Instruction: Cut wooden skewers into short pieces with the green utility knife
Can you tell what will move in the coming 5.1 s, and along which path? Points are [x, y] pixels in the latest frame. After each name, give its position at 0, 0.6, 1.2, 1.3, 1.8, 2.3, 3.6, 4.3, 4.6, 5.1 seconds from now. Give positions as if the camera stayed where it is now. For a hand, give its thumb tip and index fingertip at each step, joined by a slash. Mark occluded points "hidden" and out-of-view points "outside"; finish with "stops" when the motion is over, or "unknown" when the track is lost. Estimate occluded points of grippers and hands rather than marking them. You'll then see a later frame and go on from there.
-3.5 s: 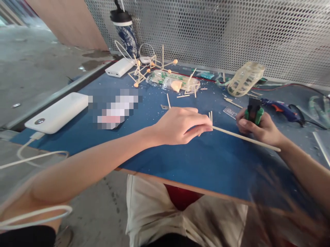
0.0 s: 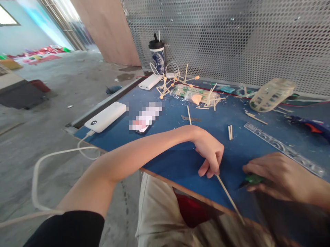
long wooden skewer: [226, 192] [229, 191] [227, 189] [227, 190] [227, 191] [227, 192] [227, 192] [240, 186] [239, 192] [237, 193]
green utility knife: [254, 179] [252, 175] [247, 174] [247, 173] [249, 173] [249, 173] [250, 168] [259, 164] [263, 162] [265, 167]
left hand: [222, 178]/[209, 180] [220, 174]/[212, 173] [220, 174]/[213, 172] [219, 174]/[212, 172] [221, 175]/[214, 177] [220, 176]/[214, 176] [222, 177]/[215, 177] [229, 168]/[225, 173] [231, 177]/[223, 171] [231, 177]/[221, 173]
right hand: [249, 185]/[247, 177] [246, 179]/[245, 170] [243, 174]/[242, 169] [243, 175]/[242, 168] [245, 174]/[243, 169] [245, 175]/[247, 172] [239, 181]/[232, 178] [259, 170]/[248, 169] [251, 177]/[246, 175] [246, 183]/[239, 181]

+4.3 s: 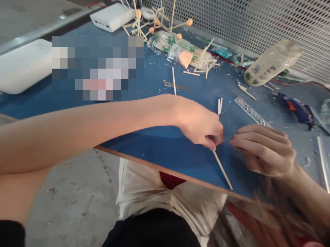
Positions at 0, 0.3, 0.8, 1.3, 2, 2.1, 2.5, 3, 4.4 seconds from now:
long wooden skewer: [220, 163] [218, 168] [216, 170] [215, 168] [216, 170] stops
left hand: [212, 146]/[207, 150] [213, 155]/[204, 148] stops
right hand: [242, 148]/[232, 147] [232, 154]/[228, 152] [226, 159]/[218, 158] [229, 159]/[218, 159] [230, 158]/[221, 157] unknown

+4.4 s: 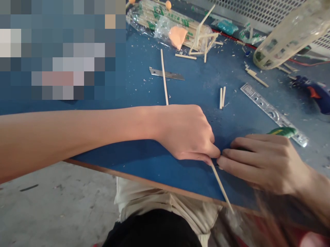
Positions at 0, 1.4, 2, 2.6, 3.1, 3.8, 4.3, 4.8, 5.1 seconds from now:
right hand: [232, 165]/[223, 163] [233, 165]/[224, 165] [233, 164]/[224, 166] [228, 162]/[226, 165] [232, 165]/[225, 165] [229, 167]/[229, 172] [228, 166]/[224, 168] [237, 167]/[224, 168] [235, 166]/[227, 170]

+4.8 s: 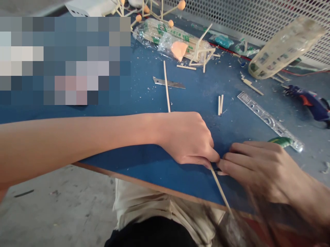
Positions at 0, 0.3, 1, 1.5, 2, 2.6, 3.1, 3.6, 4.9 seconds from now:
long wooden skewer: [218, 185] [218, 184] [219, 186] [218, 184] [219, 186] [219, 187] [218, 184] [218, 186] [271, 104]
green utility knife: [255, 152] [255, 151] [257, 153] [255, 149] [254, 150] [255, 150] [253, 149] [256, 149] [307, 116]
left hand: [212, 167]/[201, 160] [211, 166]/[201, 161] [213, 168]/[203, 160] [213, 168]/[199, 158] [212, 167]/[200, 159] [212, 168]/[201, 159] [211, 167]/[198, 158] [211, 168]/[197, 158] [229, 113]/[224, 119]
right hand: [235, 171]/[224, 172] [233, 170]/[227, 174] [229, 172]/[222, 175] [227, 168]/[224, 170] [224, 169]/[226, 172] [226, 171]/[226, 173] [225, 169]/[225, 170] [225, 171]/[224, 172] [263, 117]/[265, 124]

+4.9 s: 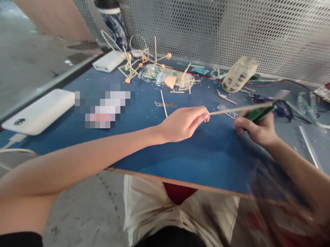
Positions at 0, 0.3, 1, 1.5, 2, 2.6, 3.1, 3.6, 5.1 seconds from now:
long wooden skewer: [229, 110] [210, 88] [204, 93] [203, 93] [202, 95] [202, 96] [204, 97] [214, 149] [203, 162]
green utility knife: [258, 115] [246, 108] [244, 106] [235, 109] [231, 110] [228, 112] [228, 111] [233, 110] hidden
left hand: [207, 119]/[207, 124] [204, 107]/[209, 105] [206, 112]/[205, 103] [206, 114]/[203, 104] [205, 115]/[201, 106] [204, 115]/[201, 110] [204, 116]/[200, 113] [202, 138]/[199, 140] [196, 153]/[180, 147]
right hand: [233, 119]/[238, 123] [229, 116]/[241, 125] [237, 112]/[246, 115] [228, 114]/[236, 117] [222, 115]/[230, 116] [222, 116]/[226, 115] [223, 115]/[229, 117] [225, 114]/[234, 118] unknown

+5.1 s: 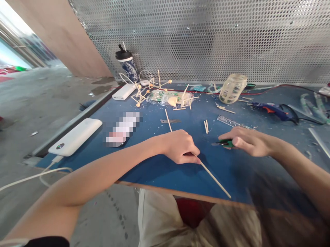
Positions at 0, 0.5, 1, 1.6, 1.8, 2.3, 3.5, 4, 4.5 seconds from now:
long wooden skewer: [209, 172] [214, 185] [222, 219] [222, 202] [222, 198] [223, 198] [224, 179] [209, 135] [209, 135]
green utility knife: hidden hidden [258, 104] [236, 110] [236, 110] [225, 121] [236, 113] [250, 107] [241, 124]
short wooden skewer piece: [228, 110] [228, 110] [228, 110] [228, 110] [227, 110] [212, 123] stops
short wooden skewer piece: [179, 109] [179, 109] [179, 109] [179, 109] [179, 109] [179, 109] [179, 109] [179, 109] [186, 117]
left hand: [201, 164]/[186, 159] [202, 174]/[188, 167] [210, 200]/[194, 183] [211, 189]/[195, 174] [210, 185]/[195, 172] [211, 185]/[196, 171] [209, 168]/[201, 161] [177, 111]/[176, 110] [183, 115]/[182, 117]

